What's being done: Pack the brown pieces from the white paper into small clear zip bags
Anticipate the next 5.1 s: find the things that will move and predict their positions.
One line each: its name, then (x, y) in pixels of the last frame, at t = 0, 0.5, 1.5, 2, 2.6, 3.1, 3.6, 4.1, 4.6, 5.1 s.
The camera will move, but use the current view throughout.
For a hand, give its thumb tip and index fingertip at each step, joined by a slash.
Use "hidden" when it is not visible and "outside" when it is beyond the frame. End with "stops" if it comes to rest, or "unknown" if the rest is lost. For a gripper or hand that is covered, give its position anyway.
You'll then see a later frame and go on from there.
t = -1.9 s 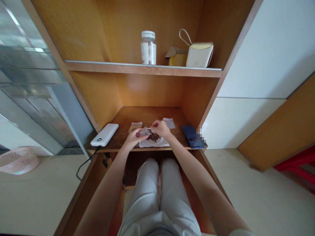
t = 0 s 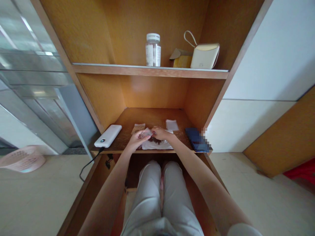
right hand: (153, 135)/(153, 136) (149, 131)/(149, 131) (165, 137)/(162, 140) (167, 136)/(165, 139) (150, 131)/(150, 131) (159, 133)/(158, 134) (163, 136)/(161, 138) (166, 136)/(164, 137) (151, 130)/(151, 130) (158, 134)/(157, 135)

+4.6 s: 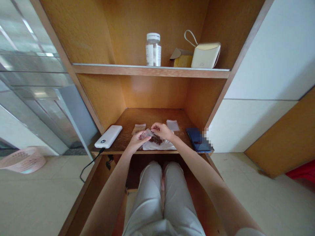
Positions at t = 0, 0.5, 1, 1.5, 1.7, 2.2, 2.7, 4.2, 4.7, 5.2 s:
small brown piece: hidden hidden (162, 138) (157, 129) (149, 130) hidden hidden hidden hidden hidden
left hand: (150, 137)/(150, 132) (151, 138)/(150, 133) (150, 137)/(150, 133) (151, 138)/(150, 132) (150, 137)/(150, 133) (151, 137)/(150, 133) (146, 133)/(147, 134) stops
right hand: (152, 130)/(151, 130) (159, 134)/(158, 135) (166, 141)/(162, 142) (159, 130)/(157, 130) (151, 131)/(149, 131) (148, 129)/(146, 135) (149, 132)/(151, 134) (149, 134)/(150, 135) (148, 133)/(149, 135) (150, 131)/(149, 135)

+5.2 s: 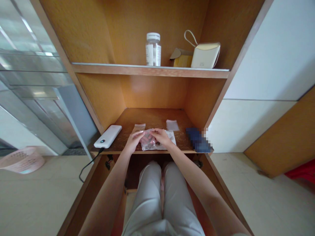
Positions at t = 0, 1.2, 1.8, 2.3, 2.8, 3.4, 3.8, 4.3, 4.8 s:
small clear zip bag: (148, 140) (150, 141) (149, 142) (148, 144) (147, 144) (155, 130) (153, 130) (154, 131) (145, 123)
left hand: (146, 133)/(148, 133) (147, 135)/(148, 136) (147, 135)/(148, 136) (146, 136)/(146, 136) (145, 136)/(146, 136) (146, 134)/(148, 136) (147, 135)/(147, 135) (148, 134)/(147, 124) (144, 126)/(145, 122)
right hand: (149, 131)/(149, 135) (151, 130)/(151, 134) (147, 133)/(148, 136) (147, 135)/(145, 137) (147, 134)/(146, 137) (161, 123)/(158, 124) (161, 124)/(157, 123) (162, 128)/(159, 129) (163, 127)/(161, 125)

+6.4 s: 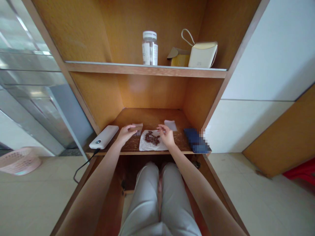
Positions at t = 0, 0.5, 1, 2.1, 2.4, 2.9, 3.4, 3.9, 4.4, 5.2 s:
small clear zip bag: hidden hidden hidden (169, 124) (169, 124) (168, 124) (169, 122) (167, 118) (164, 123) (158, 124)
left hand: (139, 131)/(137, 127) (140, 128)/(137, 127) (145, 130)/(139, 124) (144, 133)/(144, 136) (145, 133)/(145, 136) (145, 133)/(145, 137) (144, 133)/(145, 137) (144, 133)/(144, 137) (151, 129)/(152, 131) (155, 123)/(156, 125)
right hand: (160, 128)/(158, 126) (160, 129)/(158, 126) (160, 129)/(158, 126) (162, 127)/(161, 124) (174, 121)/(175, 120) (163, 128)/(166, 122) (171, 124)/(171, 123) (168, 121)/(166, 121) (162, 128)/(161, 130) (162, 128)/(160, 127)

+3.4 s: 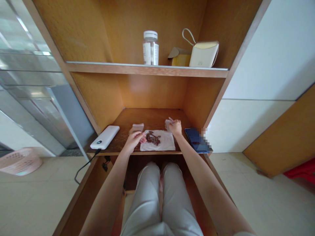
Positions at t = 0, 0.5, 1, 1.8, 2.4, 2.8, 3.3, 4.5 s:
small clear zip bag: (170, 122) (168, 117) (165, 123) (159, 124) (153, 125) (154, 127) (155, 126) (161, 130)
left hand: (145, 133)/(146, 137) (145, 133)/(145, 137) (152, 129)/(153, 131) (156, 123)/(157, 125) (158, 127)/(159, 127) (158, 129)/(160, 129) (158, 129)/(160, 131) (159, 131)/(160, 132)
right hand: (172, 124)/(171, 123) (169, 121)/(167, 121) (163, 128)/(162, 130) (163, 128)/(161, 127) (159, 131)/(157, 127) (160, 131)/(158, 130) (161, 130)/(159, 131) (159, 131)/(155, 130)

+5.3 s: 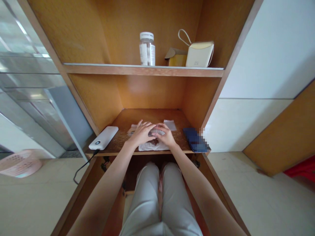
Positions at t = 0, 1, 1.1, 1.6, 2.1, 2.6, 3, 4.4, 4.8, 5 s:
small clear zip bag: (157, 132) (143, 136) stops
small brown piece: hidden hidden hidden hidden hidden hidden hidden (152, 135) (151, 132) (143, 134)
left hand: (155, 137)/(158, 127) (147, 139)/(146, 134) stops
right hand: (154, 134)/(154, 129) (161, 126)/(161, 126) (160, 125)/(161, 126) (159, 136)/(156, 137) (157, 133)/(156, 133) (145, 133)/(143, 134) (154, 135)/(154, 136) (156, 137)/(154, 139) (151, 132)/(150, 133) (145, 134)/(145, 134)

